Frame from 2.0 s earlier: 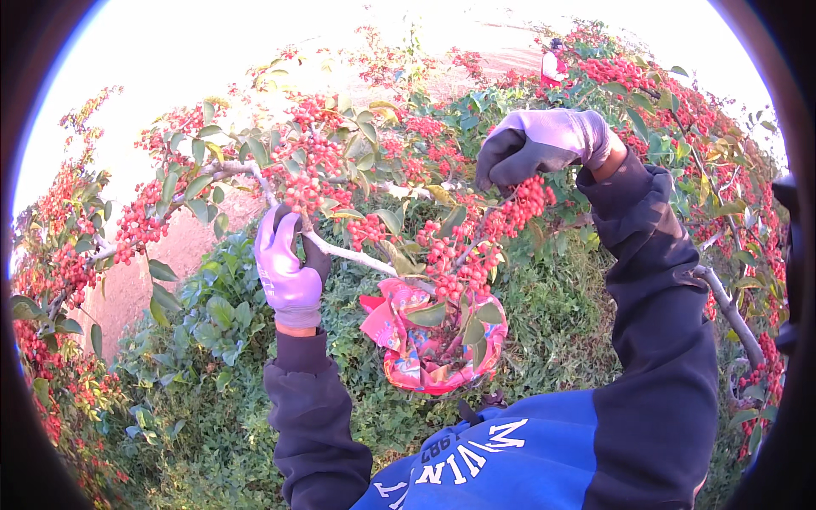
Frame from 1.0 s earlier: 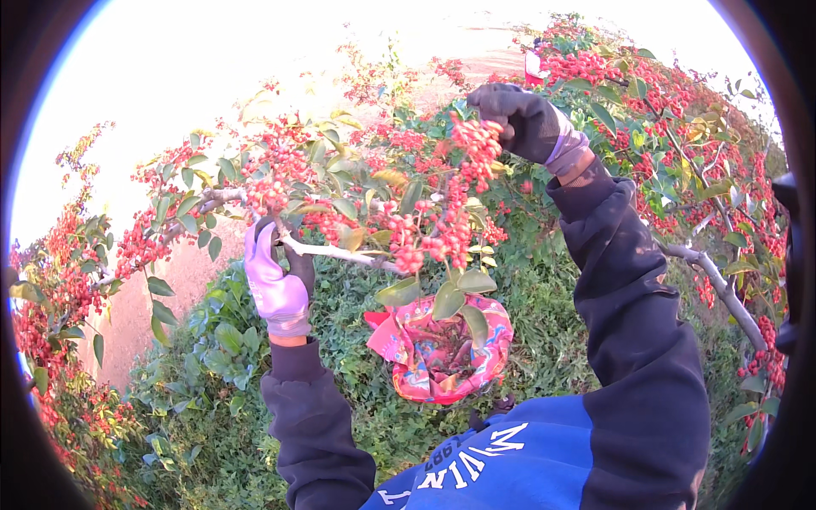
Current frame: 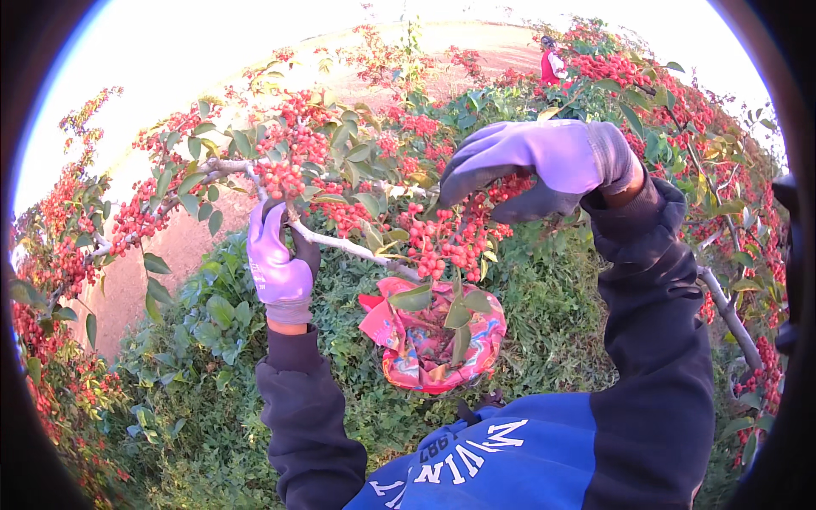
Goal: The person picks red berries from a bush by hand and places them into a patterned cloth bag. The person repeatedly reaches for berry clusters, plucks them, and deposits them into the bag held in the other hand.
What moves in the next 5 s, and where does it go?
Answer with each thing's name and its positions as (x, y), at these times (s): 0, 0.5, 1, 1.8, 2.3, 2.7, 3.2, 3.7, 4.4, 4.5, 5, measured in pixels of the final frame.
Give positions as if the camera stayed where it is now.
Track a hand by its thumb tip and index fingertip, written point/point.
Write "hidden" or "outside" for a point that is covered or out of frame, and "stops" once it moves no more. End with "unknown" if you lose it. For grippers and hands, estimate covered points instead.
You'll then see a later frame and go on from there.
pale branch with red berry clusters: (334, 242) (338, 237) (337, 236) (334, 224) (330, 221) (321, 218) (330, 204) (322, 217) (327, 221) (324, 222) (323, 239)
left hand: (295, 228)/(287, 204) (302, 227)/(293, 201) (303, 221)/(293, 196) (302, 211)/(293, 192) (301, 210)/(290, 188) (301, 205)/(288, 187) (299, 201)/(288, 183) (298, 202)/(288, 186) (303, 211)/(293, 192) (301, 211)/(290, 189) (303, 218)/(287, 205)
right hand: (493, 212)/(458, 197) (507, 145)/(470, 113) (492, 123)/(476, 113) (499, 175)/(471, 164) (500, 189)/(480, 174) (504, 160)/(471, 119) (486, 141)/(477, 136) (555, 77)/(551, 57) (479, 142)/(490, 155) (478, 156)/(490, 159) (504, 174)/(499, 128)

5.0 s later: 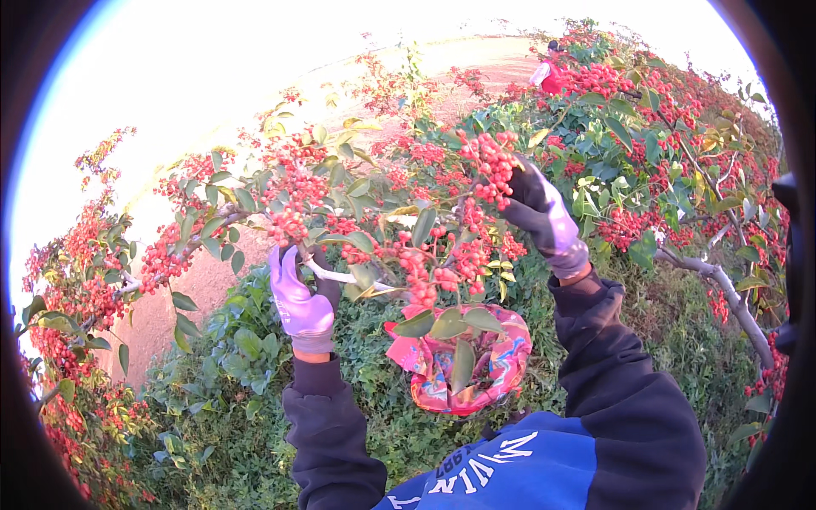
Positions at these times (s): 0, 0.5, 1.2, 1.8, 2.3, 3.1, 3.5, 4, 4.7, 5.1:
pale branch with red berry clusters: (339, 277) (350, 287) (353, 292) (378, 295) (354, 286) (364, 265) (351, 294) (348, 297) (357, 292) (350, 294)
left hand: (321, 257)/(305, 246) (322, 267)/(305, 252) (322, 271)/(302, 260) (336, 280)/(325, 258) (322, 267)/(307, 249) (327, 259)/(320, 241) (321, 272)/(307, 253) (324, 279)/(305, 260) (325, 276)/(308, 257) (322, 273)/(307, 256)
right hand: (504, 201)/(496, 155) (537, 205)/(526, 171) (560, 202)/(540, 188) (450, 291)/(438, 279) (417, 182)/(400, 144) (466, 241)/(437, 224) (441, 153)/(404, 148) (463, 263)/(465, 256) (469, 240)/(453, 235) (470, 242)/(452, 237)

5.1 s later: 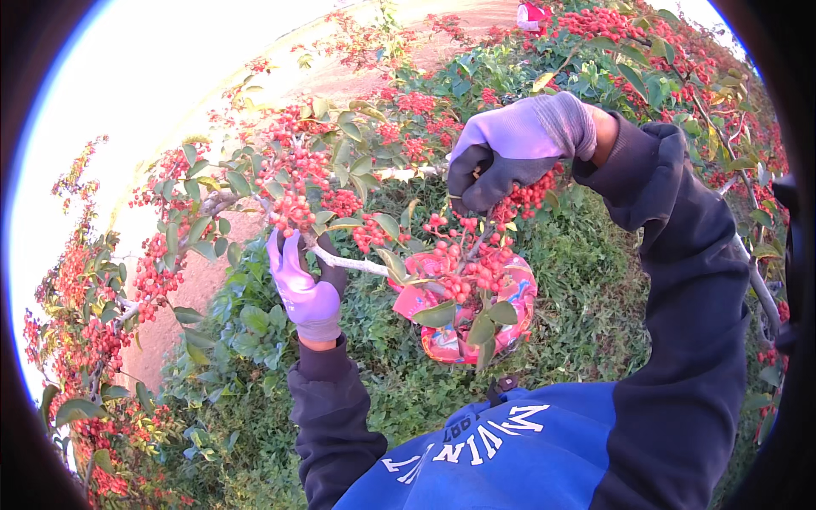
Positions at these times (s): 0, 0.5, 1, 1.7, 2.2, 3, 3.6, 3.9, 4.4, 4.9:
pale branch with red berry clusters: (352, 263) (361, 260) (375, 260) (374, 250) (374, 232) (378, 226) (385, 213) (385, 220) (380, 218) (387, 210)
left hand: (318, 243)/(300, 228) (328, 245)/(313, 233) (339, 246)/(326, 232) (338, 241)/(322, 222) (335, 229)/(324, 211) (337, 224)/(325, 205) (338, 222)/(326, 198) (340, 223)/(326, 204) (339, 219)/(324, 195) (340, 216)/(322, 199)
right hand: (475, 195)/(454, 191) (463, 229)/(442, 208) (311, 177)/(288, 165) (322, 157)/(317, 144) (322, 194)/(308, 187) (341, 186)/(315, 178) (299, 181)/(304, 133) (286, 94)/(314, 73) (321, 182)/(301, 168) (330, 168)/(270, 170)

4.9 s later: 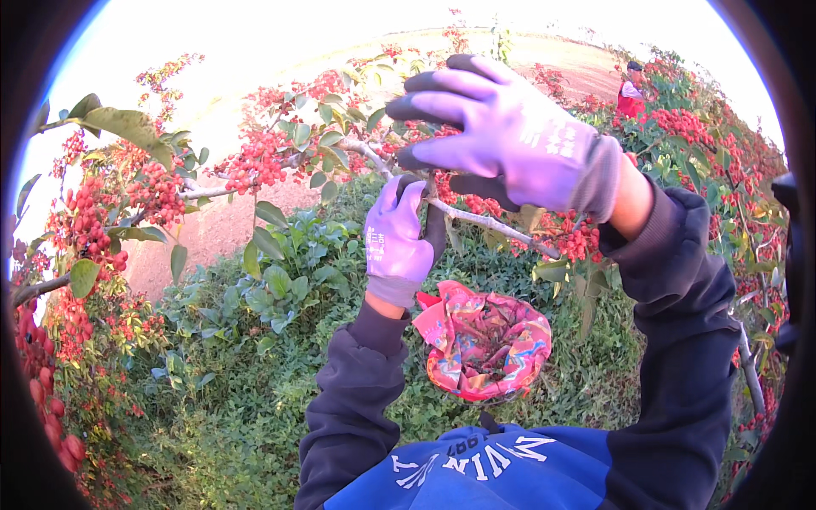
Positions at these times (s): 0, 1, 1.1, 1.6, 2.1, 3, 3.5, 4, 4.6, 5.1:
pale branch with red berry clusters: (474, 218) (456, 238) (455, 239) (446, 243) (465, 236) (476, 225) (452, 239) (454, 228) (450, 225) (453, 212)
left hand: (433, 208)/(426, 187) (421, 221)/(418, 197) (420, 222)/(416, 196) (416, 228)/(411, 197) (414, 231)/(411, 196) (423, 225)/(415, 188) (409, 230)/(405, 198) (415, 218)/(408, 184) (416, 220)/(409, 184) (417, 211)/(408, 176)
right hand: (462, 161)/(421, 139) (674, 111)/(654, 86) (662, 140)/(649, 118) (468, 185)/(459, 169) (436, 188)/(428, 169) (444, 177)/(438, 164) (456, 160)/(451, 141) (457, 167)/(448, 155) (443, 153)/(439, 151) (442, 165)/(436, 148)

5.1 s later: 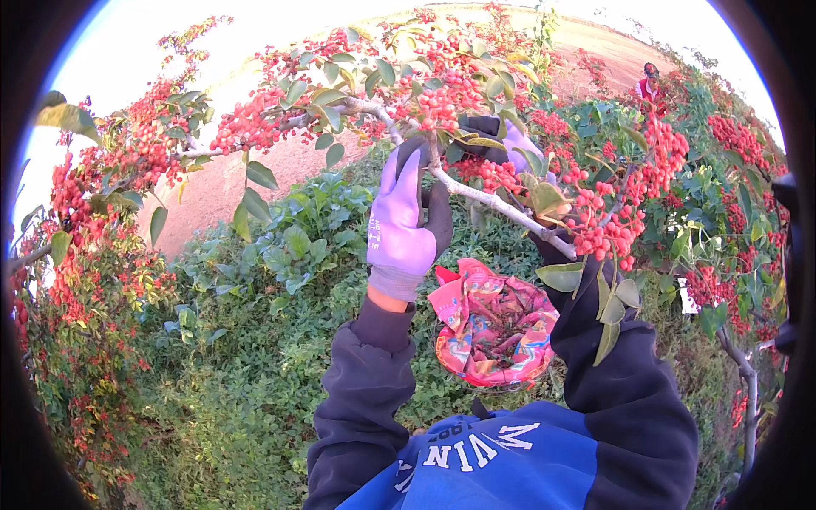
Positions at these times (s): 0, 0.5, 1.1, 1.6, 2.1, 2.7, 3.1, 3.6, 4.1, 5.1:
pale branch with red berry clusters: (474, 194) (473, 198) (460, 205) (430, 235) (417, 227) (433, 231) (411, 255) (431, 259) (452, 267) (443, 282)
left hand: (432, 189)/(426, 149) (433, 189)/(425, 147) (436, 200)/(425, 147) (417, 209)/(394, 177) (415, 204)/(391, 170) (422, 209)/(405, 178) (404, 225)/(380, 196) (417, 233)/(395, 197) (429, 234)/(430, 218) (426, 257)/(427, 235)
right hand: (467, 140)/(462, 121) (461, 153)/(456, 127) (465, 166)/(457, 144) (490, 112)/(471, 106) (479, 101)/(471, 87) (443, 72)/(432, 73) (481, 109)/(471, 80) (468, 100)/(468, 93) (512, 63)/(496, 49) (475, 98)/(441, 83)

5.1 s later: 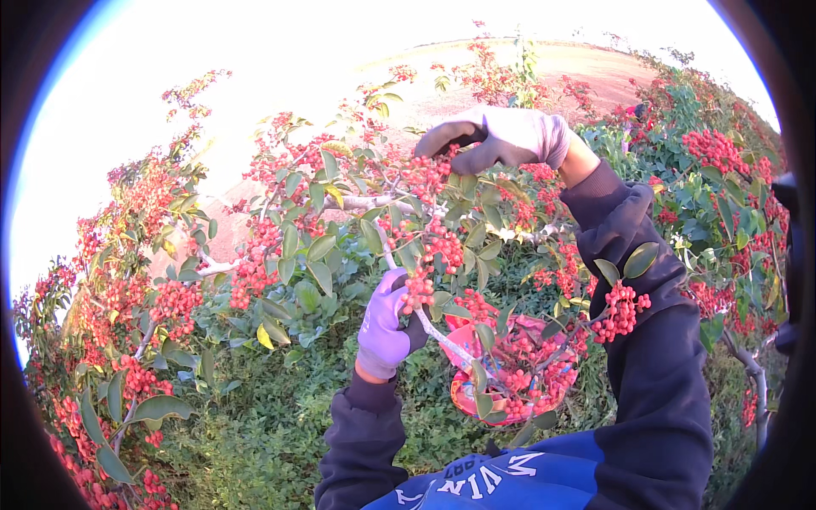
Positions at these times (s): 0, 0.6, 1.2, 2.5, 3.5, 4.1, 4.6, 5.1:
pale branch with red berry clusters: (441, 338) (441, 339) (437, 332) (438, 330) (432, 326) (438, 329) (434, 323) (421, 297)
left hand: (426, 315)/(425, 295) (425, 318)/(423, 296) (421, 305)/(417, 290) (424, 305)/(403, 281) (419, 307)/(400, 277) (424, 309)/(405, 277) (421, 297)/(405, 267) (409, 271)/(397, 256)
right hand: (456, 163)/(424, 152) (458, 173)/(432, 151) (465, 158)/(448, 148) (464, 170)/(439, 154) (451, 130)/(439, 120) (445, 155)/(436, 155) (463, 100)/(453, 87) (479, 121)/(459, 115)

